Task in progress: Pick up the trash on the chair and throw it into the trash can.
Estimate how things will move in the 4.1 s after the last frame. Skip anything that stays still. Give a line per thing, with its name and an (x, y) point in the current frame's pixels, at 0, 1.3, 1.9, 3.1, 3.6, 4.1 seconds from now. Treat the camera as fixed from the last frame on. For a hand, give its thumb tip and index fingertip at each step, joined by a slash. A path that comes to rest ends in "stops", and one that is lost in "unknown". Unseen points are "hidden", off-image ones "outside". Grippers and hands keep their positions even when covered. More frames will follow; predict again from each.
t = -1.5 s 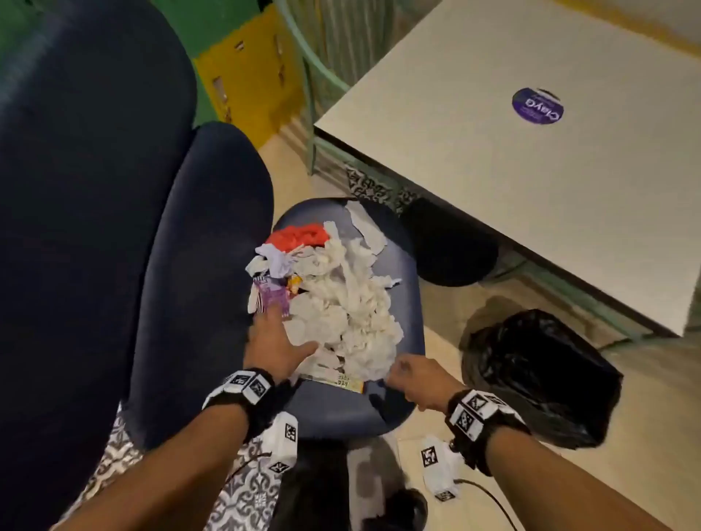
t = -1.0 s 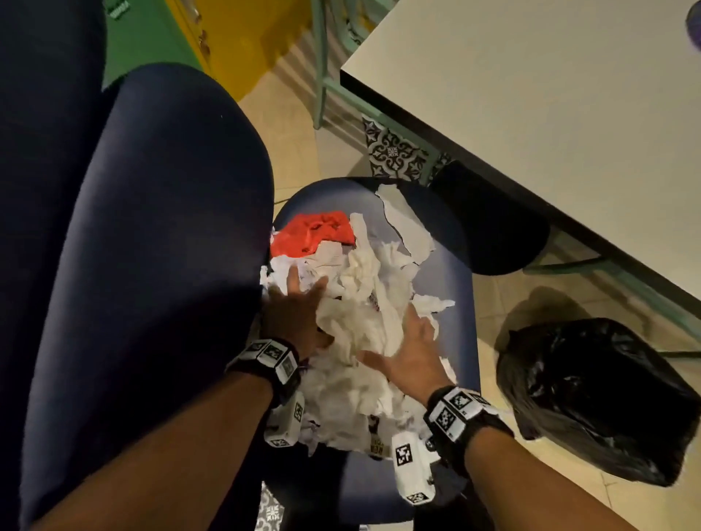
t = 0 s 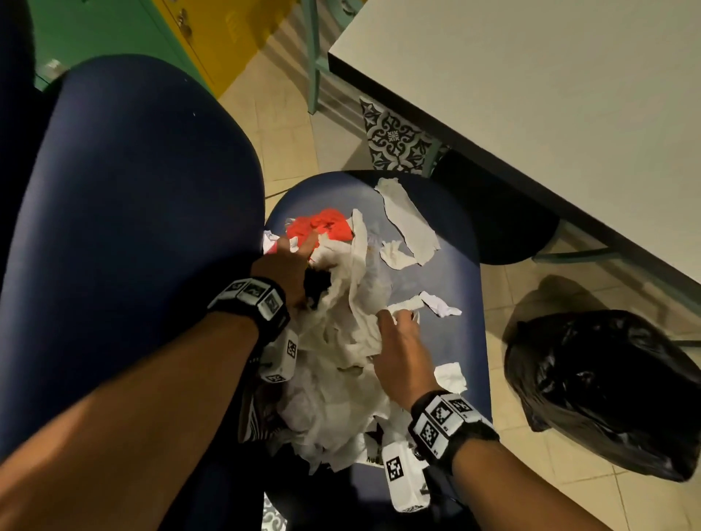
crumpled tissues with red wrapper: (337, 290) (278, 363) (297, 393) (686, 425) outside (615, 378)
left hand: (302, 285)/(317, 232) (199, 414)/(208, 326) (165, 473)/(177, 378) outside outside (655, 433)/(653, 401)
right hand: (380, 355)/(375, 327) (389, 398)/(346, 360) (458, 439)/(406, 381) outside outside (676, 434)/(667, 408)

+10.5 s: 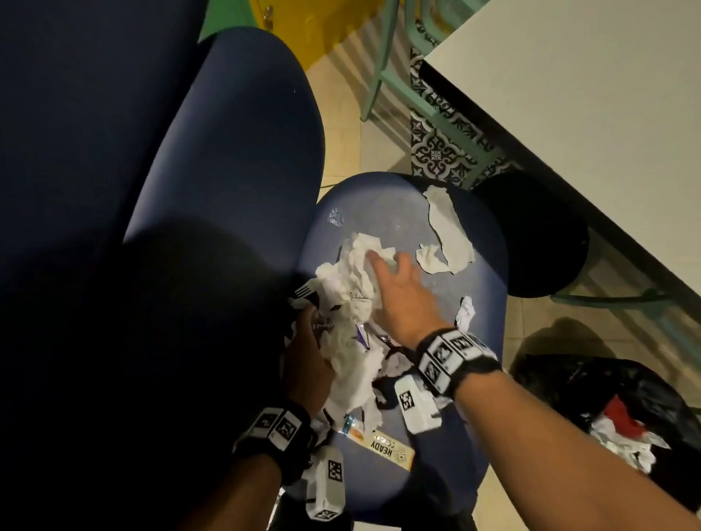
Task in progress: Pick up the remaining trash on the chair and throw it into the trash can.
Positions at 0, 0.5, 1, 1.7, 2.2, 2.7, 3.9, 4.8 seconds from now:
crumpled tissues with purple wrapper: (350, 317) (348, 335) (376, 337) (380, 312) (386, 318) (394, 339) outside (655, 457)
left hand: (340, 344)/(316, 301) (335, 323)/(330, 320) (357, 303)/(371, 294) (330, 344)/(333, 332) (346, 386)/(350, 365) (340, 358)/(338, 368) outside outside/(699, 474)
right hand: (387, 317)/(374, 260) (386, 298)/(366, 277) (414, 329)/(404, 295) (434, 276)/(448, 245) (425, 292)/(426, 277) (444, 334)/(444, 309) outside outside

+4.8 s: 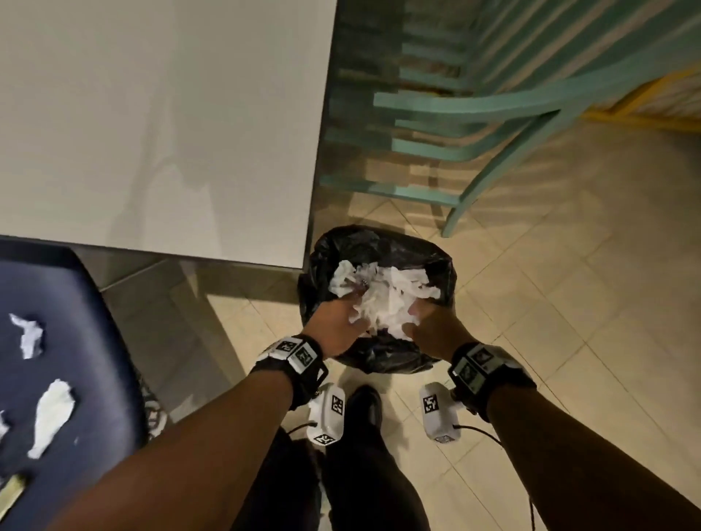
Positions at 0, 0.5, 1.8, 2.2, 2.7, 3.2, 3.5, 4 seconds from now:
crumpled tissues with purple wrapper: (386, 298) (369, 296) stops
flat yellow carton: (10, 495) (10, 495) outside outside outside outside outside outside
plastic cutlery with paper scraps: outside outside outside outside (24, 312) outside outside outside
left hand: (367, 320)/(362, 300) (41, 445)/(39, 420) outside outside outside outside outside outside
right hand: (405, 324)/(413, 312) (172, 412)/(184, 398) outside outside (5, 346)/(32, 333) outside outside outside

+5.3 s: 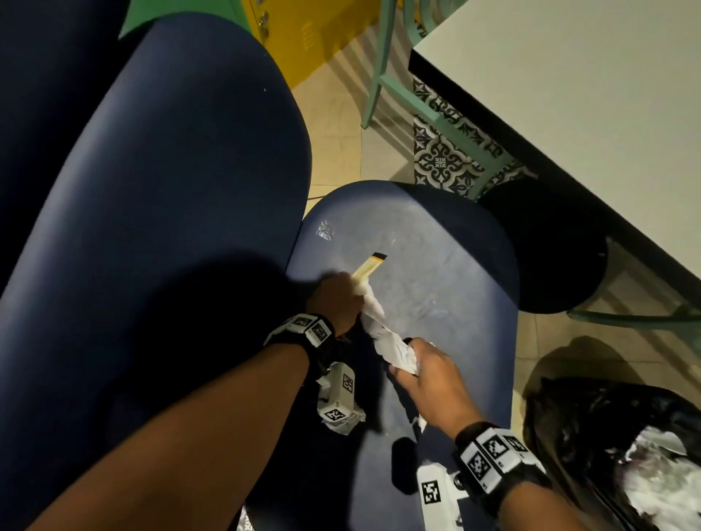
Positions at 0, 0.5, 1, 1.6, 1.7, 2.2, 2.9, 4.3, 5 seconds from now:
flat yellow carton: (367, 269) (363, 265) (338, 207) (314, 224) (306, 248) (318, 358) (348, 330) (654, 468) (671, 471)
plastic cutlery with paper scraps: (392, 344) (475, 328) (437, 347) (424, 337) (419, 338) (342, 408) (431, 368) outside hidden
left hand: (361, 295)/(349, 294) (362, 294)/(347, 284) (339, 234)/(324, 214) (316, 256)/(312, 251) (311, 276)/(303, 271) (314, 378)/(313, 366) (350, 351)/(333, 329) (699, 517)/(648, 476) outside
right hand: (391, 366)/(401, 360) (454, 351)/(456, 343) (427, 370)/(448, 369) (415, 354)/(425, 354) (411, 355)/(423, 354) (325, 457)/(349, 404) (420, 392)/(419, 381) outside outside

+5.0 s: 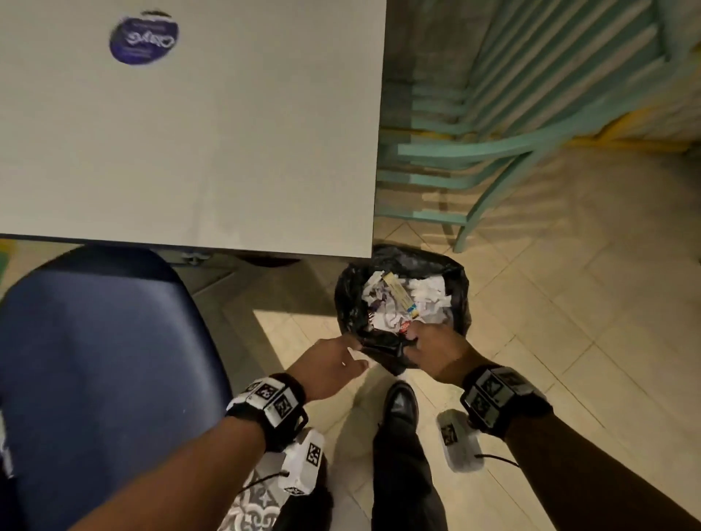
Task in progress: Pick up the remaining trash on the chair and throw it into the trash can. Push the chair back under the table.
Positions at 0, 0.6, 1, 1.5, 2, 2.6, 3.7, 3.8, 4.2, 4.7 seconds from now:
blue padded chair: (109, 367) (109, 367) (109, 367) hidden hidden hidden hidden hidden hidden outside
left hand: (367, 361)/(361, 353) outside unknown
right hand: (406, 344)/(411, 337) outside unknown

